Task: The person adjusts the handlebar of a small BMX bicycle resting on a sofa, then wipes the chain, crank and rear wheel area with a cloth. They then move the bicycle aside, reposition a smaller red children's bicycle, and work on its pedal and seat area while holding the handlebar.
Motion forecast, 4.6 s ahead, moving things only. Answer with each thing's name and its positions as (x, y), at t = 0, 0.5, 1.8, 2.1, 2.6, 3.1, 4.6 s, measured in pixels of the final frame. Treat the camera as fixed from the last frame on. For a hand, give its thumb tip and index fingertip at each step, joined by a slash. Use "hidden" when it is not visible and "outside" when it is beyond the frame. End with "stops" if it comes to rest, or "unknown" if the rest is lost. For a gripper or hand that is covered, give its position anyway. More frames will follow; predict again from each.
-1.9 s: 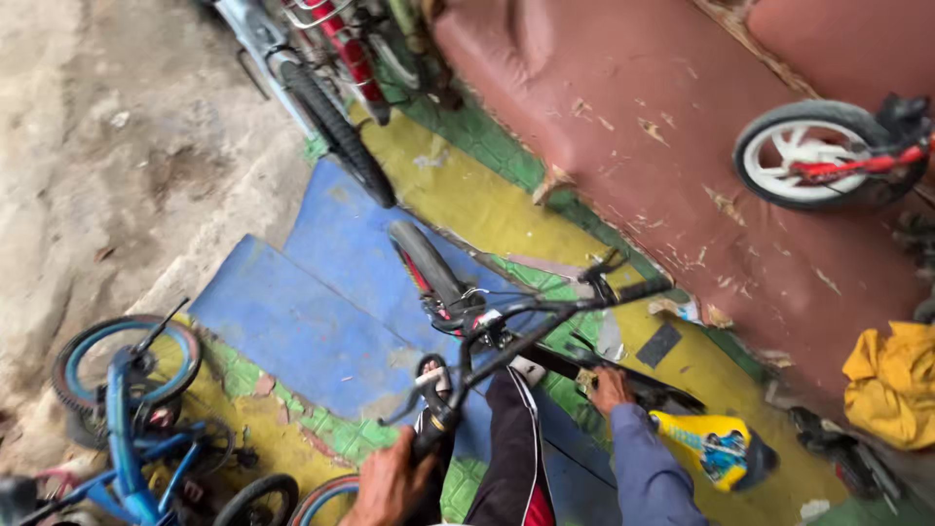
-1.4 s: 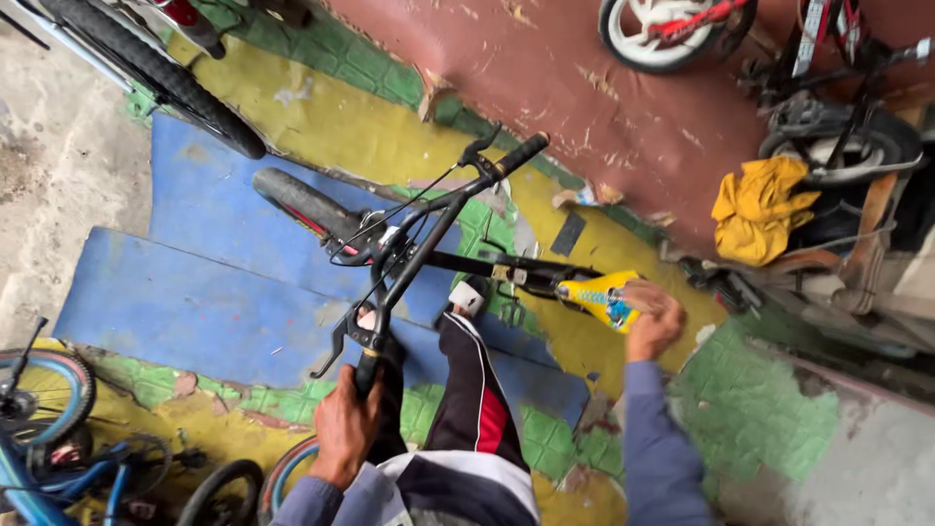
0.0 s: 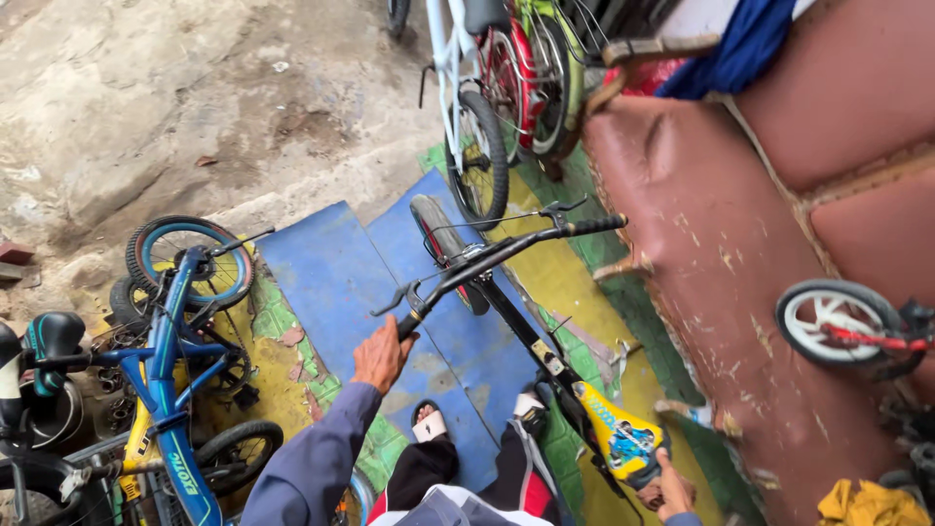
black BMX bicycle with yellow saddle: (523, 329) (466, 256) outside outside outside outside outside
small brown rag: (652, 494) (564, 401) (399, 144) (394, 104) (393, 74) (419, 49) (438, 44)
left hand: (421, 332)/(394, 320) (355, 236)/(343, 222) outside outside outside outside outside
right hand: (657, 418)/(649, 442) (569, 337)/(559, 367) (418, 113)/(408, 126) (411, 79)/(398, 89) (414, 52)/(400, 58) (436, 28)/(426, 33) (448, 22)/(444, 30)

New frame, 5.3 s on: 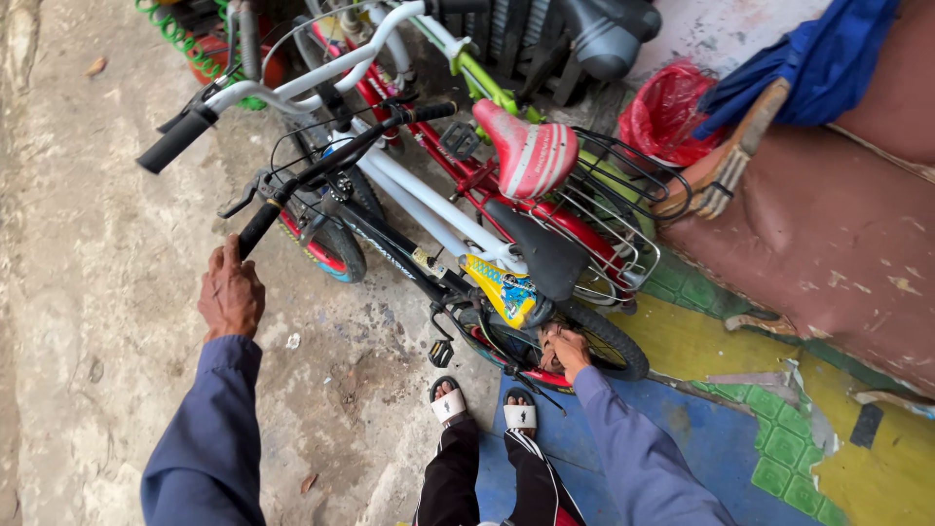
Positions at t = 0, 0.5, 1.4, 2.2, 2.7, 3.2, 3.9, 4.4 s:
black BMX bicycle with yellow saddle: (405, 260) (411, 262) (366, 299) (400, 322) (393, 294) (384, 274) (385, 256) (396, 261)
small brown rag: (551, 346) (552, 340) (513, 416) (550, 471) (533, 434) (519, 396) (528, 361) (578, 369)
left hand: (250, 262)/(236, 231) (256, 246)/(246, 232) (244, 329)/(215, 352) (256, 364)/(239, 374) (235, 302)/(220, 317) (234, 294)/(220, 300) (270, 268)/(236, 287) (291, 277)/(226, 262)
right hand: (539, 318)/(537, 321) (548, 298)/(543, 304) (498, 374)/(501, 386) (536, 421)/(534, 434) (521, 389)/(517, 401) (512, 350)/(511, 366) (522, 312)/(522, 341) (572, 339)/(569, 347)

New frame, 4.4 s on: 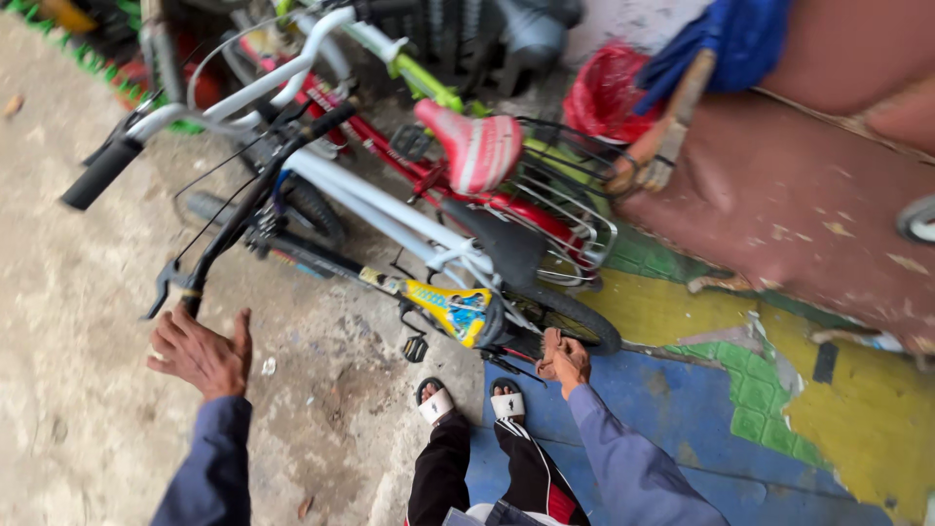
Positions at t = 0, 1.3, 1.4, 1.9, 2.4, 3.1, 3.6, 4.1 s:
small red children's bicycle with black saddle: (920, 221) (920, 221) (920, 221) (920, 221) (920, 221) outside outside outside
small brown rag: (551, 352) outside outside outside outside outside outside outside
left hand: (250, 303)/(179, 298) outside outside outside outside outside outside outside
right hand: (541, 324)/(540, 332) outside outside outside outside outside outside outside

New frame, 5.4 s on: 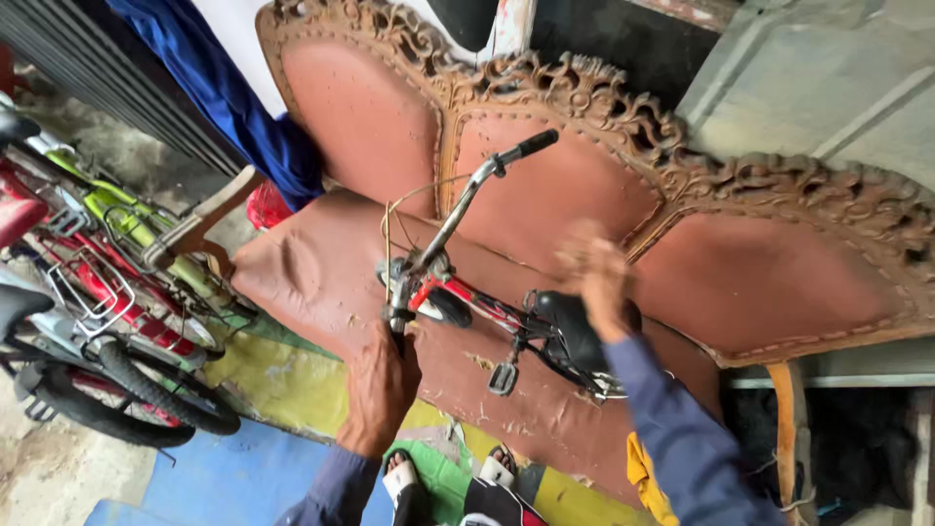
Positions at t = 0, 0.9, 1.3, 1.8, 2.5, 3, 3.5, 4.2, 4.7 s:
small brown rag: (587, 251) (439, 249) (427, 264) (397, 269) (486, 242) (479, 258) (455, 284) (513, 301) (536, 350)
left hand: (410, 336)/(390, 339) (402, 348)/(382, 342) (406, 338)/(389, 333) (408, 341)/(389, 342) (404, 346)/(383, 339) (405, 345)/(387, 337) (407, 333)/(389, 330) (417, 315)/(397, 316) (429, 288)/(409, 279)
right hand: (599, 242)/(589, 238) (441, 224)/(442, 225) (428, 270)/(428, 261) (405, 284)/(402, 276) (468, 256)/(458, 258) (461, 273)/(472, 276) (431, 288)/(452, 274) (497, 310)/(506, 288) (535, 351)/(540, 329)

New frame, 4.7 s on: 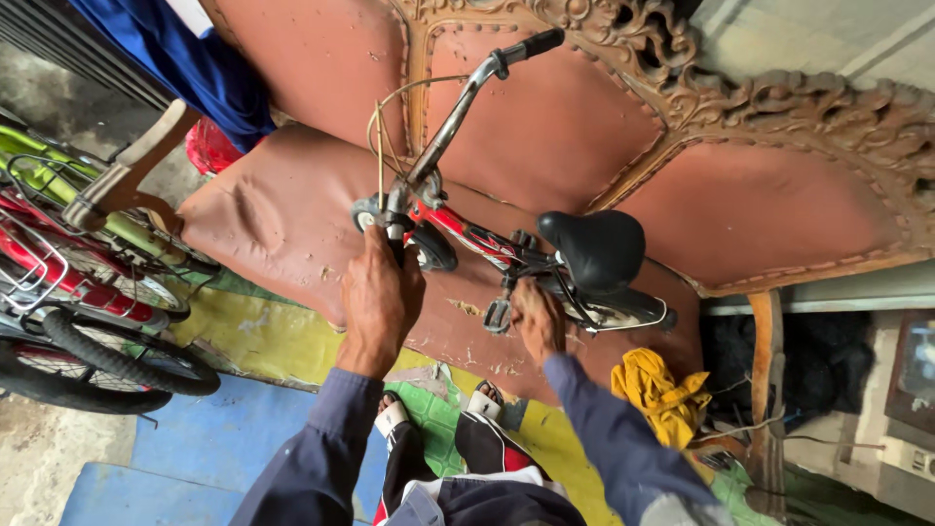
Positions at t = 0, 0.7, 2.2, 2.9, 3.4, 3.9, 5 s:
small red children's bicycle with black saddle: (500, 251) (519, 250) (498, 261) (531, 253) (543, 251) (542, 251) (548, 246)
small brown rag: (526, 300) (572, 291) (551, 300) (599, 301) (634, 300) (644, 304) (580, 294)
left hand: (409, 250)/(385, 241) (415, 237)/(392, 232) (408, 258)/(383, 248) (408, 253)/(381, 260) (410, 256)/(382, 259) (407, 254)/(377, 256) (419, 234)/(395, 229)
right hand: (525, 301)/(529, 277) (562, 284)/(569, 273) (549, 307)/(544, 283) (587, 294)/(594, 278) (634, 304)/(650, 284) (629, 306)/(636, 276) (574, 296)/(577, 277)

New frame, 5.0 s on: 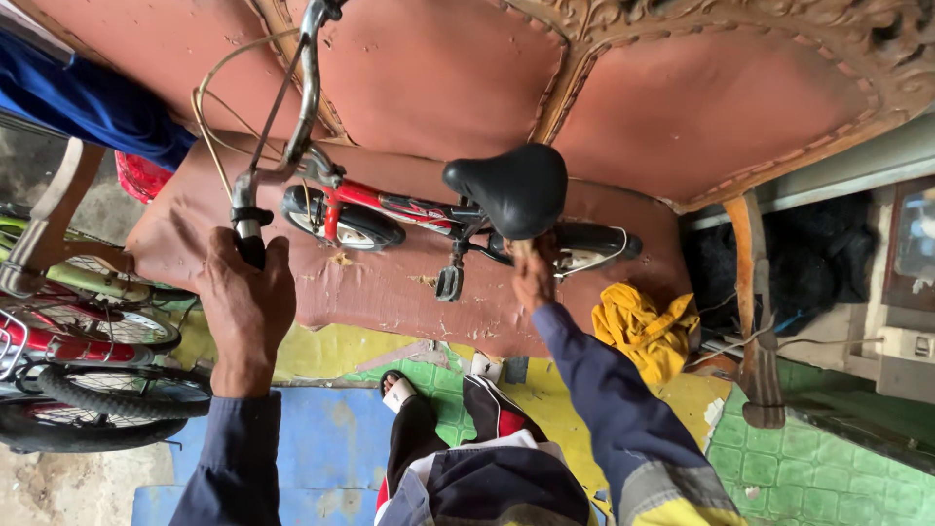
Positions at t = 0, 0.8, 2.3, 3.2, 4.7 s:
small red children's bicycle with black saddle: (438, 216) (422, 212) (380, 231) (331, 223) (367, 223)
small brown rag: (526, 247) (476, 267) (408, 244) (368, 255) (430, 221)
left hand: (278, 240)/(252, 241) (278, 228)/(255, 237) (265, 271)/(242, 266) (235, 273)/(215, 272) (246, 263)/(228, 270)
right hand: (519, 250)/(520, 229) (470, 250)/(465, 241) (396, 229)/(402, 243) (350, 246)/(355, 228) (428, 191)/(443, 202)

